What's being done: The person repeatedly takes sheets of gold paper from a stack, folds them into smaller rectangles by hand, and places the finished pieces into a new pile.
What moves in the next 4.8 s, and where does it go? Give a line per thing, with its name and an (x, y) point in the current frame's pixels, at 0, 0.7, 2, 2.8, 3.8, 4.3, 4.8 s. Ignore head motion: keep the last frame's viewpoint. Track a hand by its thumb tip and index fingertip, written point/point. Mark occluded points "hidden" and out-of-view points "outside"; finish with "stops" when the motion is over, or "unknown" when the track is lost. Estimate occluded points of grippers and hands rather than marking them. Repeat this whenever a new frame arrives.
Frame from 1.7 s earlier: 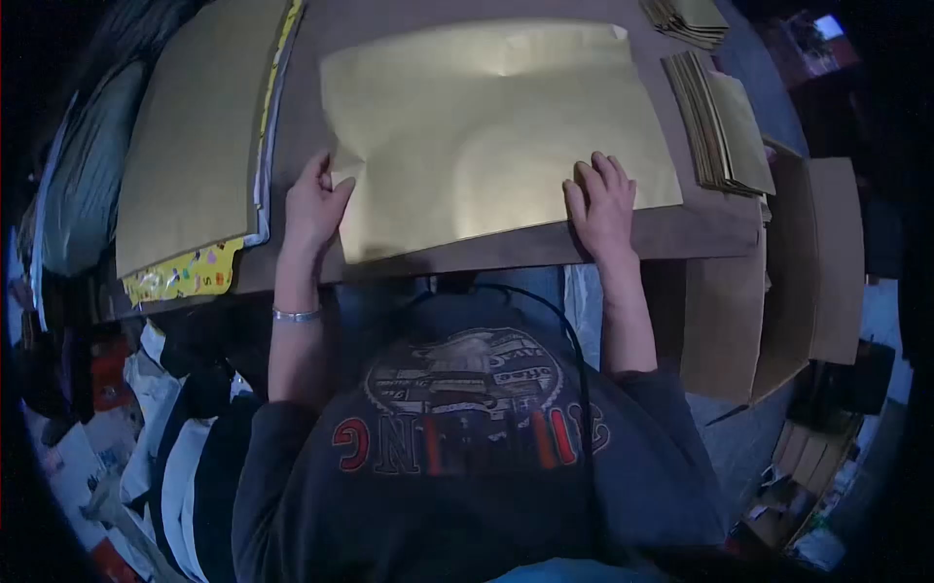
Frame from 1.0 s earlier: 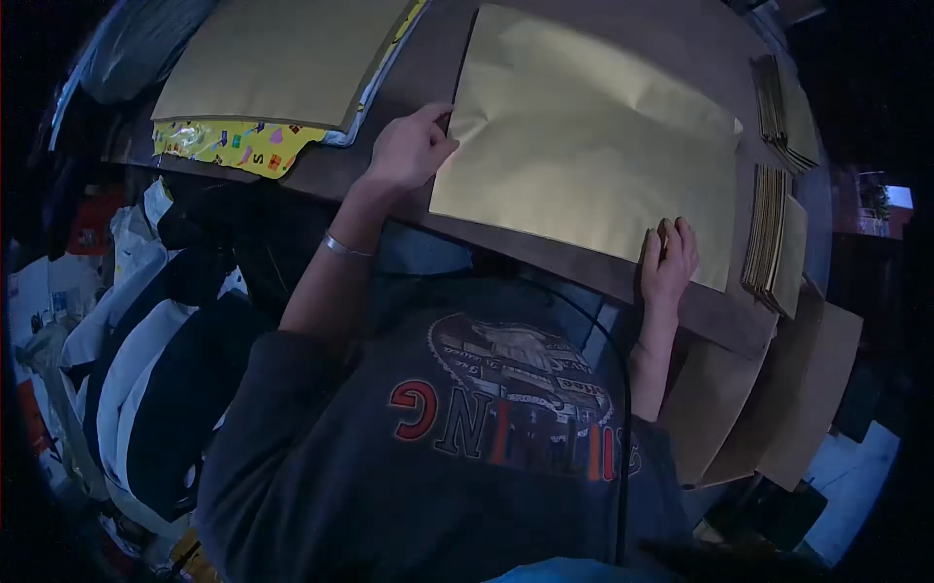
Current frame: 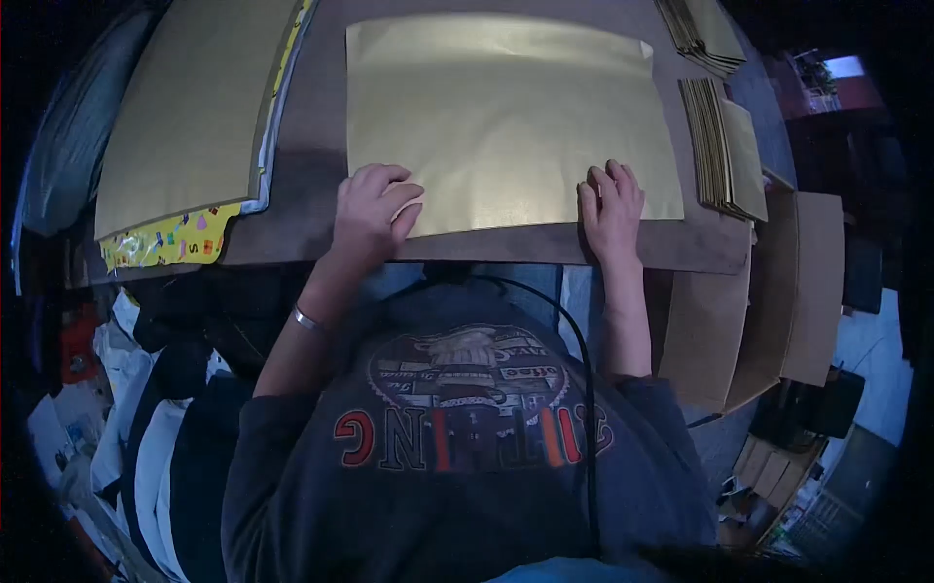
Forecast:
gold paper sheet: (508, 124) (540, 121) (509, 104) (510, 91) (510, 120) (492, 126) (505, 120)
left hand: (413, 208)/(416, 193) (456, 190)/(461, 156) (456, 190)/(463, 155) (449, 204)/(460, 168) (566, 64)/(556, 31) unknown
right hand: (586, 187)/(597, 170) (495, 194)/(508, 158) (593, 38)/(618, 35) (351, 52)/(367, 20) (584, 36)/(606, 27) (584, 36)/(606, 28) (449, 31)/(464, 8)

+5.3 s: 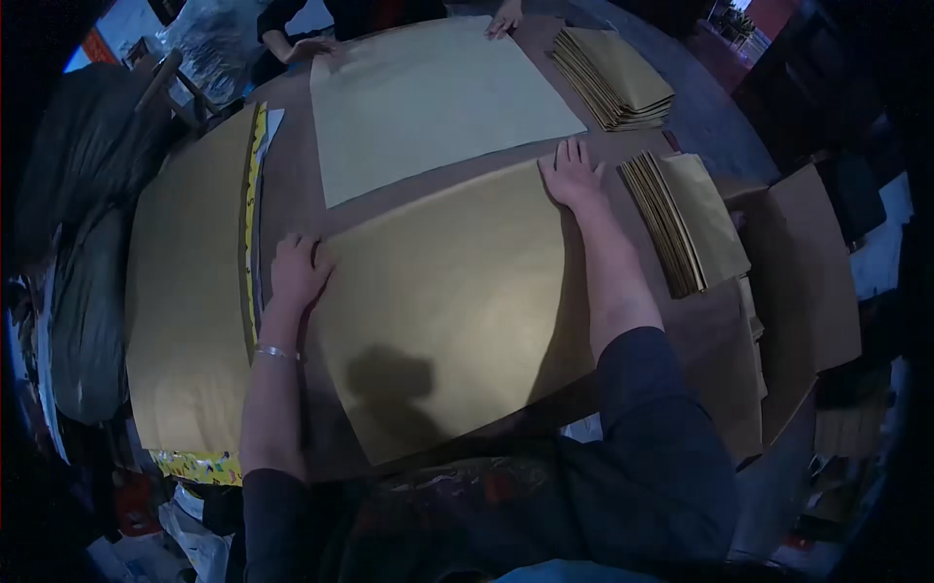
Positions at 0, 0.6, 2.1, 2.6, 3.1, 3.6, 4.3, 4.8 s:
gold paper sheet: (467, 299) (482, 298) (469, 410) (461, 410) (453, 367) (456, 363) (459, 354) (451, 352)
left hand: (330, 258)/(312, 234) (311, 242)/(301, 247) (334, 402)/(338, 392) (339, 452)/(346, 453) (343, 416)/(326, 399) (341, 408)/(328, 379) (343, 416)/(328, 390) (347, 375)/(331, 351)
right hand: (542, 160)/(567, 141) (344, 348)/(338, 301) (588, 422)/(585, 405) (579, 400)/(578, 388) (565, 374)/(574, 370) (572, 366)/(580, 374) stops

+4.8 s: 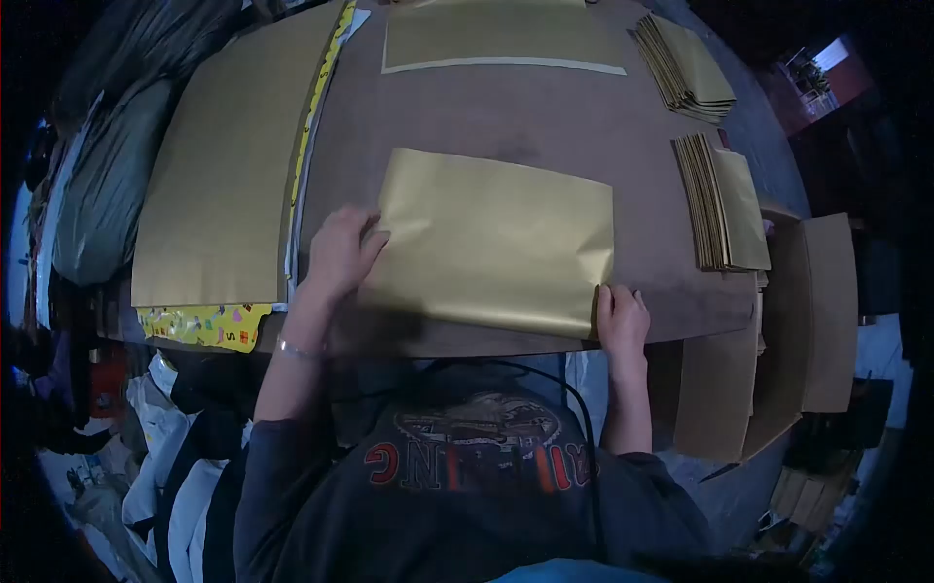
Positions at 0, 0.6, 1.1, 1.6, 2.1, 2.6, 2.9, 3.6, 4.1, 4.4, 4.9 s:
gold paper sheet: (493, 240) (493, 243) (493, 240) (494, 242) (492, 240) (484, 242) (482, 236) (460, 247) (462, 245) (464, 244) (487, 249)
left hand: (384, 238)/(376, 211) (407, 175)/(395, 151) (402, 168)/(392, 149) (401, 167)/(394, 146) (404, 166)/(392, 146) (475, 211)/(457, 174) (454, 203)/(429, 166) (423, 280)/(414, 231) (499, 359)/(492, 301) (426, 343)/(396, 292) (402, 347)/(377, 292)
right hand: (604, 288)/(607, 301) (605, 290)/(609, 303) (607, 287)/(610, 300) (603, 285)/(608, 297) (596, 264)/(612, 253) (493, 215)/(511, 177) (493, 217)/(512, 178) unknown

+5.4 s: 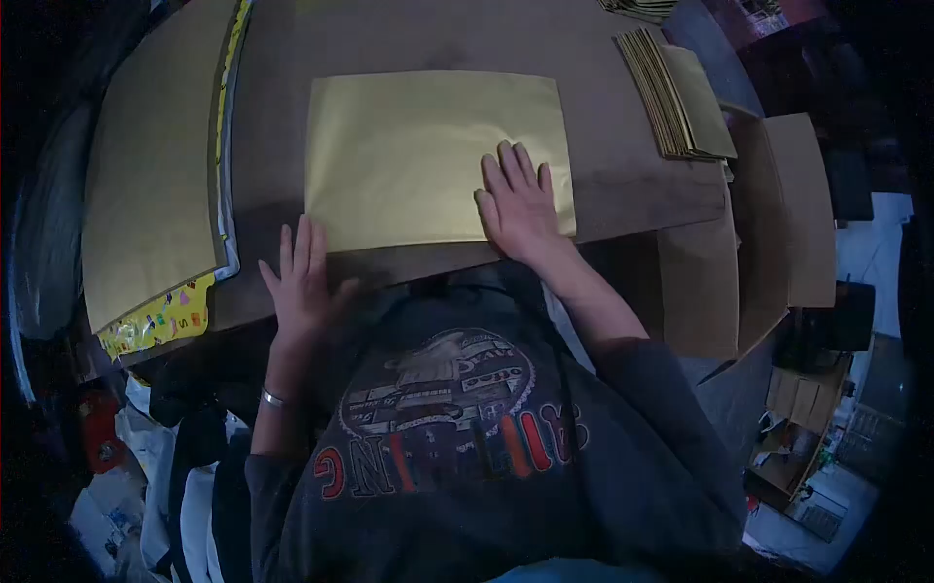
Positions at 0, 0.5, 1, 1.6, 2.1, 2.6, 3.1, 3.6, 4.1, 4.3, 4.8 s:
gold paper sheet: (438, 157) (433, 154) (437, 148) (397, 136) (412, 138) stops
left hand: (345, 282)/(315, 225) (312, 255)/(317, 228) (317, 237)/(319, 221) (502, 265)/(490, 246) (377, 272)/(359, 211) (483, 276)/(473, 207) (509, 279)/(518, 217) (391, 284)/(382, 219) (440, 275)/(438, 222) (480, 265)/(471, 218) (491, 276)/(496, 238)
right hand: (483, 196)/(492, 158) (519, 207)/(541, 163) (457, 249)/(453, 214) (494, 155)/(474, 129) (470, 132)/(473, 92) (492, 72)/(505, 40) (461, 156)/(455, 114) (483, 271)/(474, 212) (524, 232)/(505, 196) (509, 238)/(496, 211) (516, 234)/(503, 211)

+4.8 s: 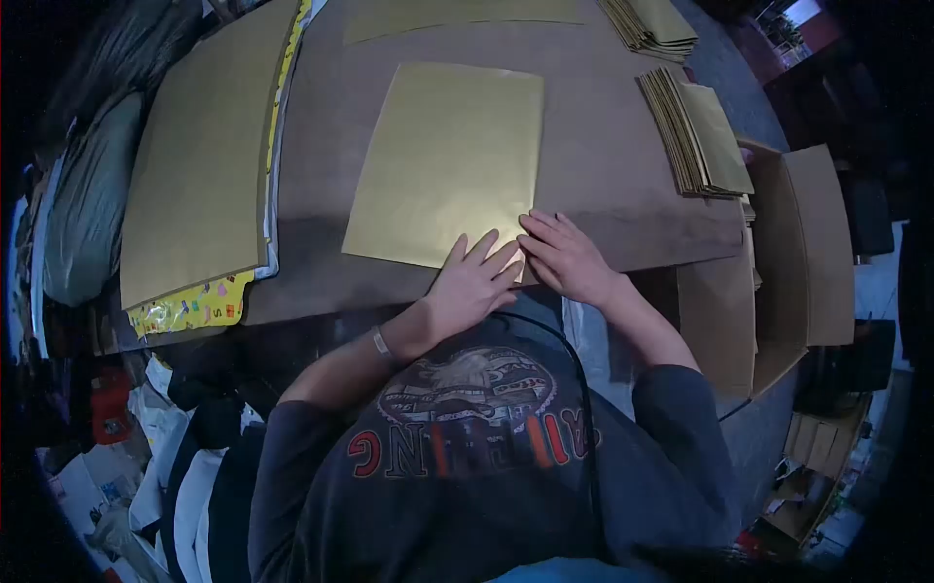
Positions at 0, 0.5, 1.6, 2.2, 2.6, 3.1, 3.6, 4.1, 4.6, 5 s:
gold paper sheet: (450, 165) (451, 163) (473, 218) (474, 234) (477, 202) (474, 183) (473, 154) (482, 258) (481, 201) (478, 188)
left hand: (510, 300)/(517, 265) (518, 296)/(520, 271) (379, 249)/(370, 206) (388, 271)/(398, 260) (386, 246)/(377, 244) (397, 231)/(389, 222) (385, 202)/(378, 205) (388, 294)/(396, 286) (390, 258)/(385, 246) (397, 224)/(383, 199)
right hand: (536, 262)/(524, 240) (541, 245)/(535, 216) (554, 251)/(539, 229) (559, 253)/(555, 239) (562, 244)/(564, 237) (566, 238)/(575, 215) (570, 211)/(574, 201) (572, 273)/(574, 264) (576, 240)/(577, 239) (565, 217)/(569, 206)

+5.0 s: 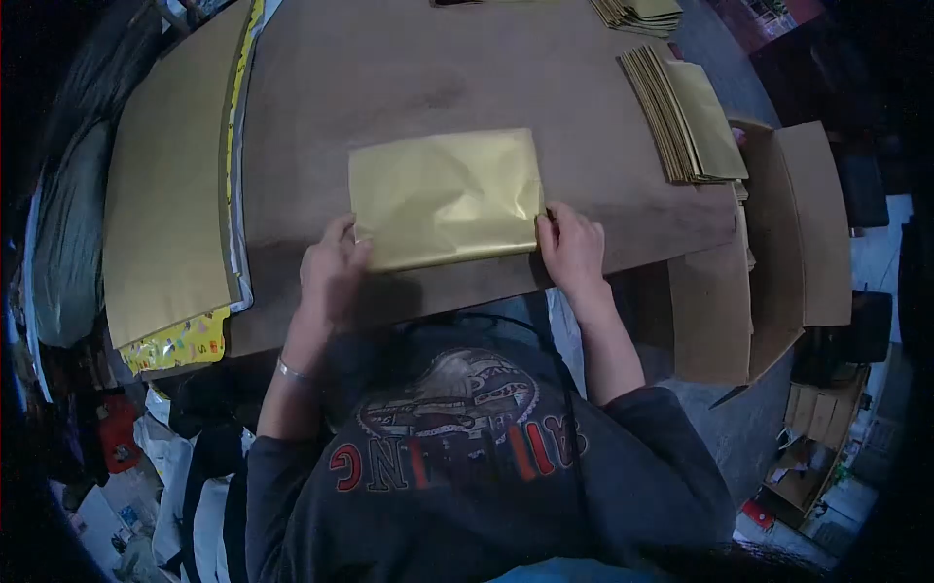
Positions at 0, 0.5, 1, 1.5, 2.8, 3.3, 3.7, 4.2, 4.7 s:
left hand: (364, 245)/(348, 219) (362, 260)/(355, 243) (367, 246)/(360, 230) (367, 247)/(362, 229) (504, 211)/(489, 164) (413, 188)/(384, 147) (417, 190)/(387, 148) (474, 237)/(447, 185) (414, 252)/(389, 205)
right hand: (544, 221)/(548, 208) (544, 231)/(546, 219) (542, 227)/(545, 215) (540, 220)/(543, 208) (484, 188)/(488, 143) (463, 192)/(472, 145) (492, 167)/(498, 124) (491, 166)/(496, 124) (404, 227)/(413, 182)

